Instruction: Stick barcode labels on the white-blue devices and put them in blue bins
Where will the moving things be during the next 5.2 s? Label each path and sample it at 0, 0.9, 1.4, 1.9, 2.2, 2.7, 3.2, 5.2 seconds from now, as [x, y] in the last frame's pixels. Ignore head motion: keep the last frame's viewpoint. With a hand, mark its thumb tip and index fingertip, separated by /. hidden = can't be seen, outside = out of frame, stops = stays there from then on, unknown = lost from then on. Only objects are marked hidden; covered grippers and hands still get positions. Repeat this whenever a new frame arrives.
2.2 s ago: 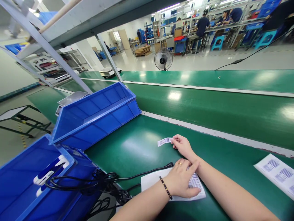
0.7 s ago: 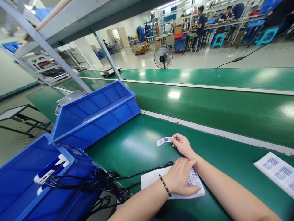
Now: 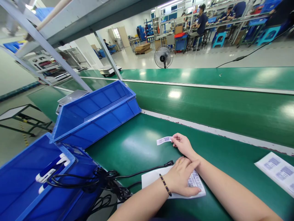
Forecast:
barcode label: [164, 140] [165, 140] [164, 140] [164, 141] [165, 139] [165, 140] [165, 140] [216, 94]
left hand: [200, 195]/[200, 164] [200, 195]/[199, 177] [199, 195]/[197, 161] [200, 196]/[200, 167] [201, 197]/[200, 170] [201, 198]/[200, 171] [201, 198]/[201, 164] unknown
right hand: [170, 137]/[170, 139] [170, 137]/[170, 139] [170, 137]/[170, 139] [170, 137]/[170, 139] [171, 137]/[170, 138] [170, 137]/[170, 139] [170, 137]/[171, 139] [218, 111]/[223, 103]

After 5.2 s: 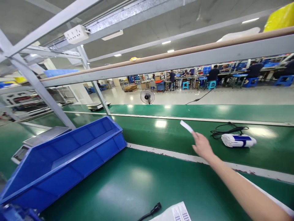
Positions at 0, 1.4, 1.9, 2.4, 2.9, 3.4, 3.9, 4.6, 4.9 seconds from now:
barcode label: [187, 126] hidden hidden hidden [119, 165] [118, 145] [148, 149] [153, 199] [138, 207]
white-blue corded device: [238, 141] [238, 141] [238, 141] [186, 171] [121, 210] [128, 202] [131, 194] [133, 199] [131, 199]

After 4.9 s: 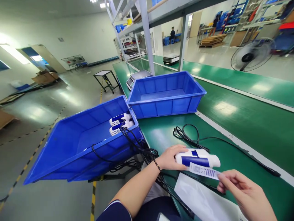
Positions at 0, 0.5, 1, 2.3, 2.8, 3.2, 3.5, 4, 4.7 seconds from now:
barcode label: [204, 171] [198, 170] [199, 171] [199, 171] [198, 169] [197, 170] [197, 168] [195, 166] [195, 166]
left hand: [188, 172]/[189, 152] [188, 176]/[190, 157] [184, 174]/[190, 156] [188, 167]/[190, 157] [186, 177]/[189, 155] [186, 178]/[190, 156] [186, 178]/[190, 156] [195, 164]/[193, 149] [185, 174]/[188, 154]
right hand: [220, 176]/[220, 182] [210, 173]/[212, 179] [209, 174]/[212, 178] [209, 175]/[212, 178] [209, 172]/[211, 177] [210, 175]/[213, 181] [208, 170]/[211, 176] [161, 162]/[162, 148] [232, 171]/[227, 167]

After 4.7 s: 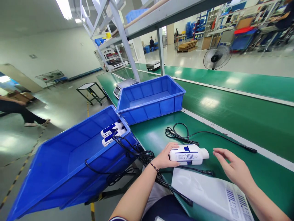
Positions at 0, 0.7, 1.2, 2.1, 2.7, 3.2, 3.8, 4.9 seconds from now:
barcode label: [187, 157] [194, 159] [198, 163] [186, 208] [197, 214] [206, 219] [206, 218] hidden
white-blue corded device: [188, 155] [193, 155] [195, 159] [190, 199] [195, 205] [198, 207] [198, 207] [190, 185]
left hand: [180, 167]/[179, 148] [186, 168]/[184, 149] [191, 175]/[186, 151] [177, 166]/[187, 162] [186, 179]/[187, 176] [192, 183]/[189, 177] [192, 183]/[190, 176] [186, 170]/[192, 170]
right hand: [216, 153]/[212, 151] [208, 159]/[208, 157] [211, 159]/[210, 157] [196, 198]/[191, 161] unknown

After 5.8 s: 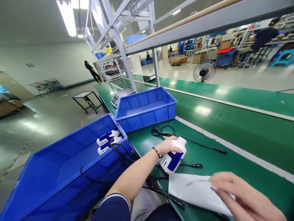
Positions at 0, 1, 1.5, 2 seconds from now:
barcode label: hidden [248, 140] outside outside
white-blue corded device: [174, 156] [163, 133] [160, 132] [160, 132]
white-blue corded device: hidden hidden outside [260, 125]
left hand: [183, 151]/[178, 142] [160, 136]/[163, 128] [161, 149]/[161, 139] [198, 158]/[189, 136]

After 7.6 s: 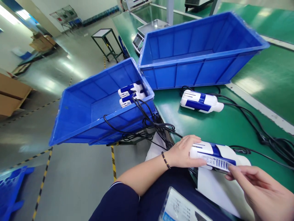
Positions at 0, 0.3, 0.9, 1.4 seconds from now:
left hand: [207, 167]/[203, 142] [203, 173]/[202, 142] [205, 170]/[202, 142] [204, 164]/[202, 143]
right hand: [229, 167]/[232, 169] [231, 167]/[232, 168] [231, 166]/[231, 166] [236, 186]/[232, 182]

